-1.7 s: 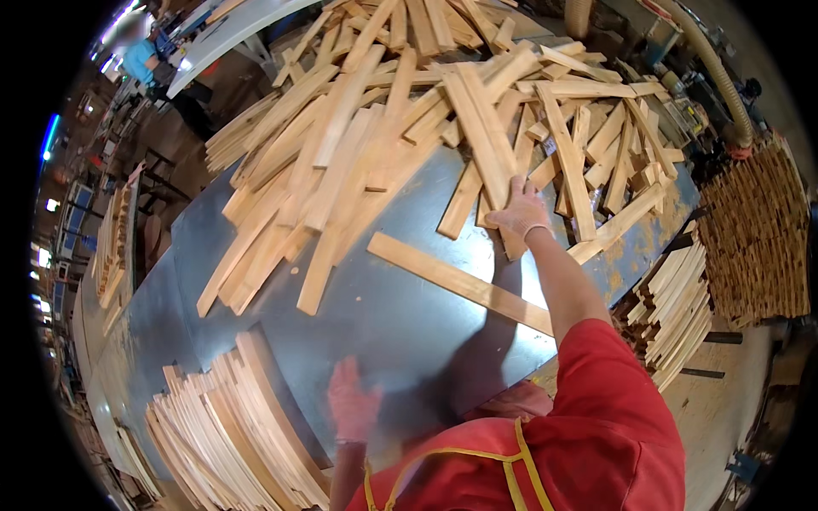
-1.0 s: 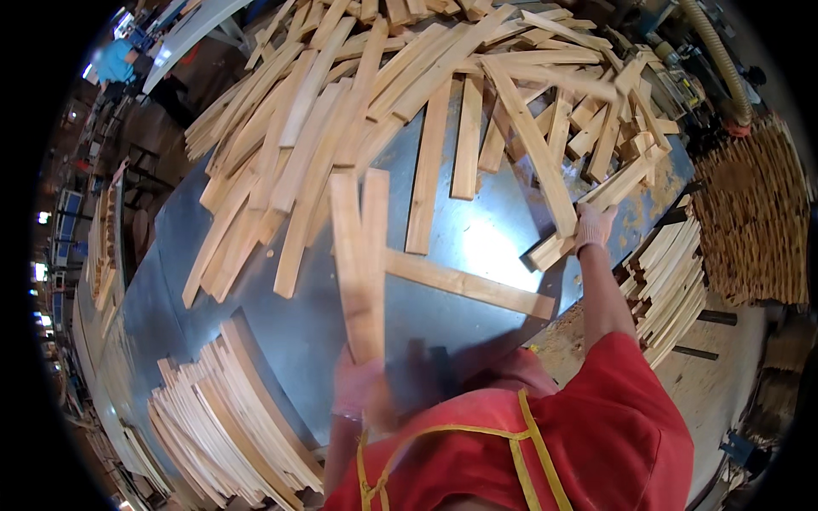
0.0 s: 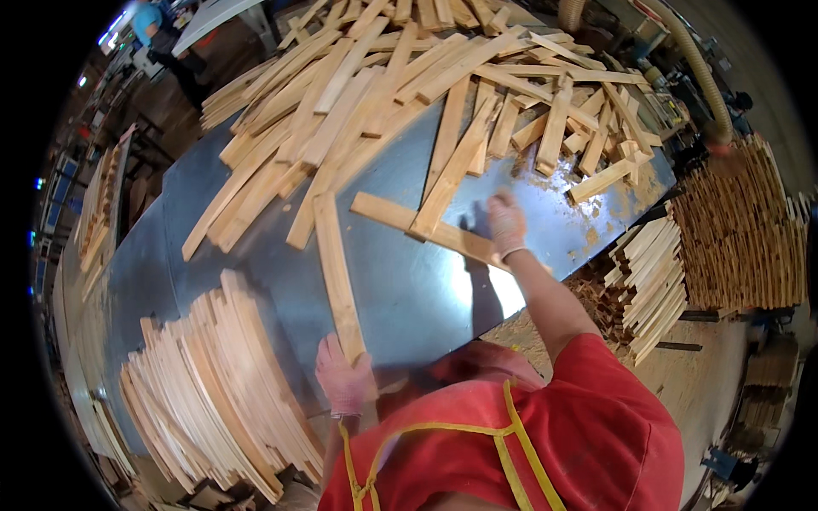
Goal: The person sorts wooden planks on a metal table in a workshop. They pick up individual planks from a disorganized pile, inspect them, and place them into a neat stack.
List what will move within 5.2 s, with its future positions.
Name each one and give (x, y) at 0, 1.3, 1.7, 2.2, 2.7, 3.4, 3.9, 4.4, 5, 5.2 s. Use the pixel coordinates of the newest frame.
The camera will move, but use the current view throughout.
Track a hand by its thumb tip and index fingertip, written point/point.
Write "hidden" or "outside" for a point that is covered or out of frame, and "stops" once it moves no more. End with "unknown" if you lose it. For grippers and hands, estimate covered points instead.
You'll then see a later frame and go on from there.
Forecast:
long tan wooden plank: (340, 294) (344, 299) (340, 293) (331, 292) (283, 357) (279, 366) (279, 366) (279, 366) hidden hidden
knotty tan wooden plank: (454, 166) (418, 241) (447, 32) hidden hidden hidden hidden hidden hidden hidden
golden wooden plank: hidden (530, 130) (525, 123) (520, 118) (451, 249) hidden hidden hidden hidden hidden
long pale wooden plank: (326, 176) (326, 176) (326, 176) (326, 176) (326, 176) (326, 176) (345, 193) (336, 281) (275, 366) (271, 356)
orange-tan wooden plank: (447, 134) (447, 134) (447, 134) (447, 134) (447, 134) (421, 146) (407, 157) (370, 286) (285, 356) (283, 350)
left hand: (364, 356)/(331, 334) (442, 346)/(424, 312) (368, 340)/(333, 318) (346, 332)/(319, 303) (300, 392)/(277, 373) (335, 284)/(310, 258) (335, 282)/(343, 273) (367, 380)/(370, 350) (353, 436)/(308, 424) (344, 401)/(303, 389)
right hand: (487, 199)/(495, 193) (421, 307)/(418, 293) (462, 67)/(458, 53) (557, 173)/(565, 159) (452, 307)/(435, 289) (429, 152)/(433, 147) (396, 195)/(378, 183) (403, 289)/(411, 250) (307, 393)/(297, 366) (329, 338)/(319, 302)

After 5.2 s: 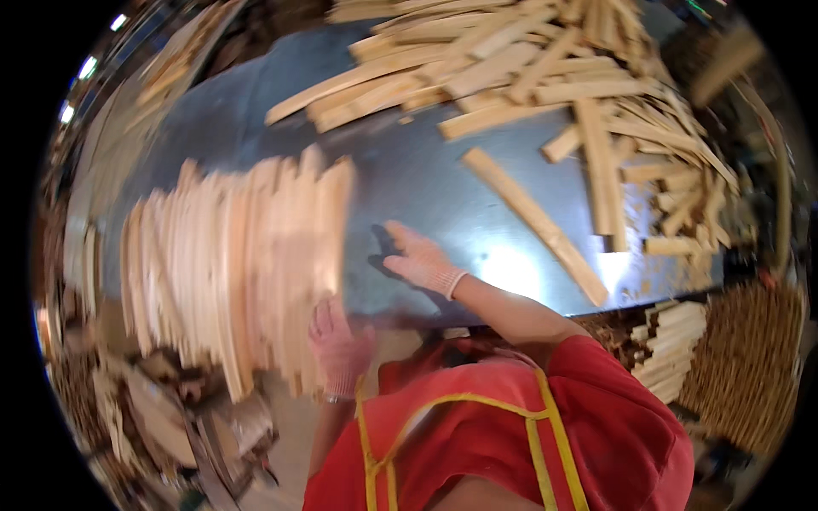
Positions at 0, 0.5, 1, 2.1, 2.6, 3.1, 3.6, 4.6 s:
flat pale wooden plank: (537, 224) (476, 243) (442, 247) (356, 273) hidden hidden hidden hidden
orange-tan wooden plank: (339, 249) (345, 267) hidden hidden hidden hidden hidden hidden
slim tan wooden plank: (596, 166) (596, 166) (571, 211) hidden hidden hidden hidden hidden
smooth tan wooden plank: (615, 179) (615, 179) (615, 179) (615, 179) (641, 215) (596, 222) (439, 256) (365, 273)
pale wooden plank: hidden (506, 114) (506, 114) (506, 114) (498, 136) (484, 216) (361, 291) (349, 275)
left hand: (370, 328)/(336, 298) (486, 271)/(464, 231) (450, 255)/(439, 228) (349, 283)/(325, 255) (485, 174)/(468, 134) (453, 297)/(448, 291) (378, 341)/(362, 315) (424, 312)/(412, 285)
right hand: (390, 259)/(395, 221) (506, 220)/(515, 188) (548, 200)/(561, 175) (582, 222)/(582, 212) (644, 234)/(609, 232) (586, 258)/(579, 244) (492, 317)/(481, 279) (519, 128)/(519, 100)

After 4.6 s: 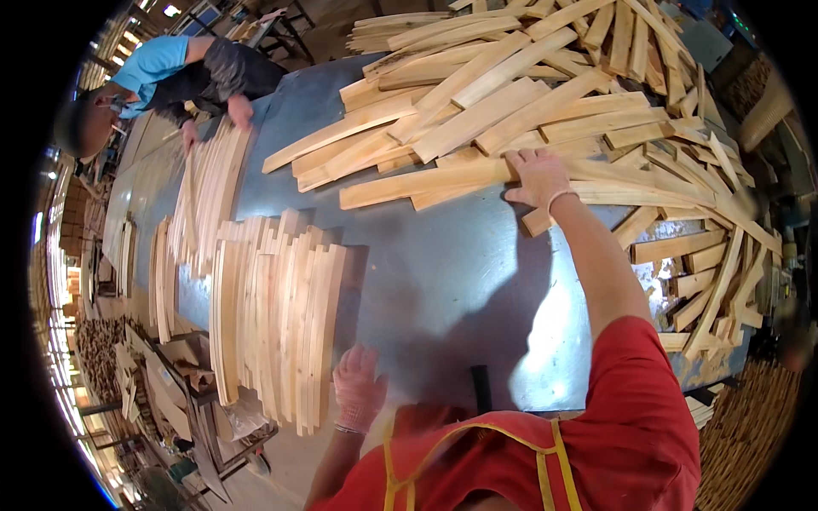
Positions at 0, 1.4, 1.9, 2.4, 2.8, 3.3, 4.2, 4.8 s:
tan wooden plank: hidden (603, 200) (615, 219) (446, 267) (446, 267) (446, 267) (348, 347) hidden
cream wooden plank: hidden (615, 232) (609, 257) (475, 328) (406, 339) (442, 277) (346, 330) hidden
light wooden plank: hidden hidden (577, 234) (382, 305) (345, 334) (334, 336) hidden hidden
narrow wooden plank: hidden hidden hidden (544, 284) (544, 284) (533, 283) (370, 321) hidden
left hand: (380, 376)/(369, 351) (512, 272)/(504, 236) (557, 292)/(553, 280) (369, 395)/(367, 389) (350, 391)/(329, 371) (427, 310)/(413, 282) (376, 391)/(349, 367) (474, 374)/(475, 336)
right hand: (508, 189)/(513, 153) (613, 241)/(629, 236) (583, 279)/(578, 267) (448, 376)/(449, 367) (400, 392)/(402, 369) (540, 269)/(559, 266) (360, 361)/(369, 338) (618, 318)/(639, 304)

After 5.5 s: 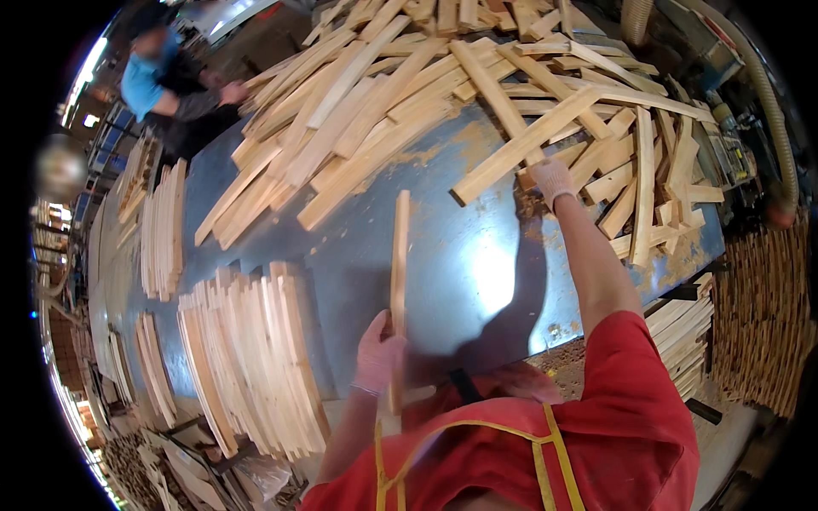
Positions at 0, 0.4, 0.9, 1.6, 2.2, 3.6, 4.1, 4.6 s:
tan wooden slat: (399, 296) (330, 340) (303, 357) (303, 357) hidden hidden hidden hidden
yellowish wooden plank: (524, 144) (524, 144) (440, 159) (423, 232) (408, 303) (318, 343) hidden hidden
golden wooden slat: (498, 102) (497, 106) (463, 124) (446, 232) (418, 264) (381, 297) (326, 349) hidden
orange-tan wooden slat: hidden (568, 179) (568, 179) (568, 179) (568, 179) (568, 179) (568, 179) (520, 232)
left hand: (399, 337)/(385, 313) (350, 393)/(331, 368) (383, 340)/(351, 309) (423, 357)/(419, 325) (411, 392)/(406, 363) (342, 386)/(321, 368) (343, 380)/(319, 360) (442, 339)/(423, 306)
right hand: (529, 167)/(533, 168) (489, 233)/(503, 224) (435, 216)/(452, 197) (442, 273)/(432, 263) (405, 278)/(429, 257) (410, 352)/(420, 318) (445, 257)/(451, 244) (490, 291)/(494, 266)

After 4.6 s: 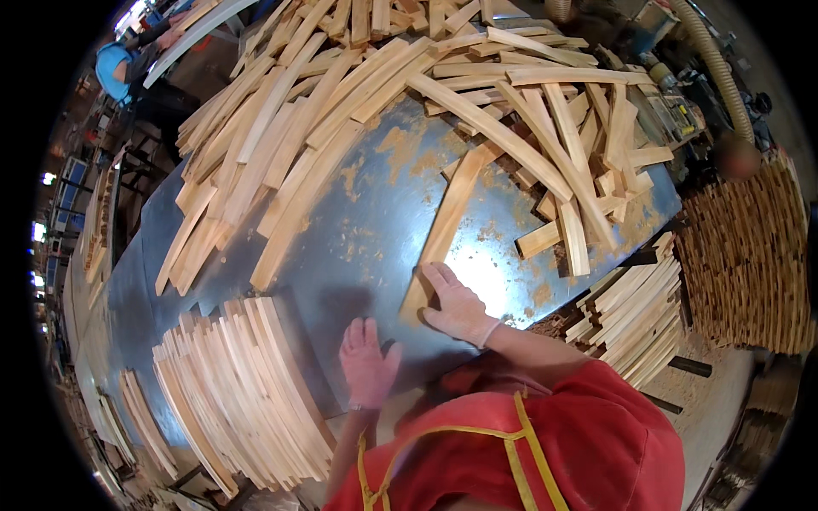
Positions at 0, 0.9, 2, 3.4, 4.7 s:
orange-tan wooden slat: (445, 233) (304, 379) hidden hidden hidden
long light wooden slat: (495, 132) (352, 332) (363, 284) hidden hidden
broad tan wooden plank: hidden (445, 191) (456, 144) (525, 269) (314, 363)
left hand: (396, 349)/(371, 321) (280, 428)/(258, 410) (383, 362)/(351, 336) (412, 370)/(397, 339) (335, 402)/(306, 384)
right hand: (431, 295)/(430, 269) (366, 326)/(379, 300) (479, 152)/(484, 127) (509, 306)/(522, 279) (566, 234)/(575, 205)

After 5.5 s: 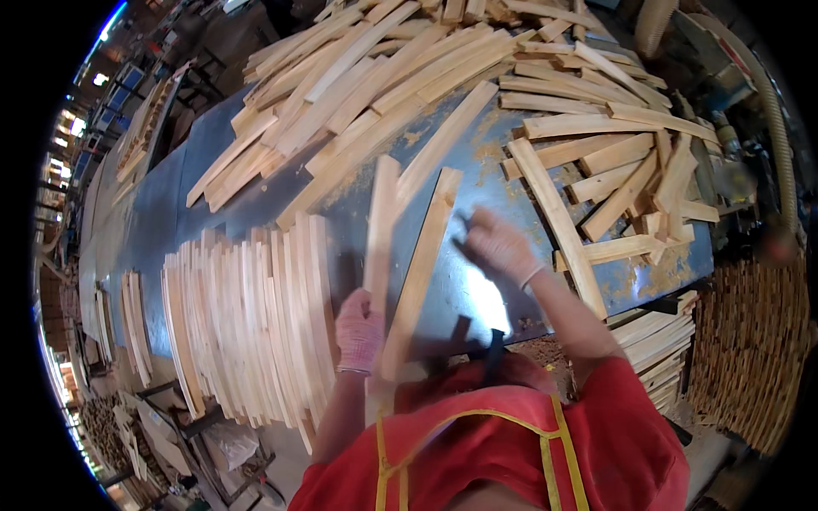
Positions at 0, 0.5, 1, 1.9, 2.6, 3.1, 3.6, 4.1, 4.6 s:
pinkish wooden plank: (378, 262) (322, 294) hidden hidden hidden hidden hidden hidden hidden
pale wooden slat: (441, 147) (441, 147) (402, 236) (336, 301) hidden hidden hidden hidden hidden
tan wooden plank: (419, 271) (419, 271) (419, 271) (423, 255) (351, 301) (353, 297) hidden hidden hidden
cream wooden slat: (559, 224) (553, 219) (470, 235) hidden hidden hidden hidden hidden hidden
golden wooden plank: hidden hidden hidden (515, 114) (492, 115) (479, 172) (394, 290) (415, 278) hidden
bundle of aligned wooden planks: hidden hidden hidden (305, 319) (305, 319) (305, 319) (338, 327) (362, 310) (360, 280)
left hand: (374, 314)/(369, 302) (378, 261)/(359, 229) (389, 328)/(394, 307) (416, 322)/(393, 289) (389, 353)/(360, 332) (374, 368)/(345, 353) (316, 420)/(320, 415) (326, 343)/(316, 340) (319, 302)/(303, 290)
right hand: (467, 240)/(469, 216) (548, 225)/(557, 200) (465, 217)/(464, 208) (597, 249)/(593, 226) (550, 128)/(542, 114) (469, 61)/(463, 56) (372, 241)/(381, 240) (392, 251)/(392, 240) (361, 265)/(385, 242)

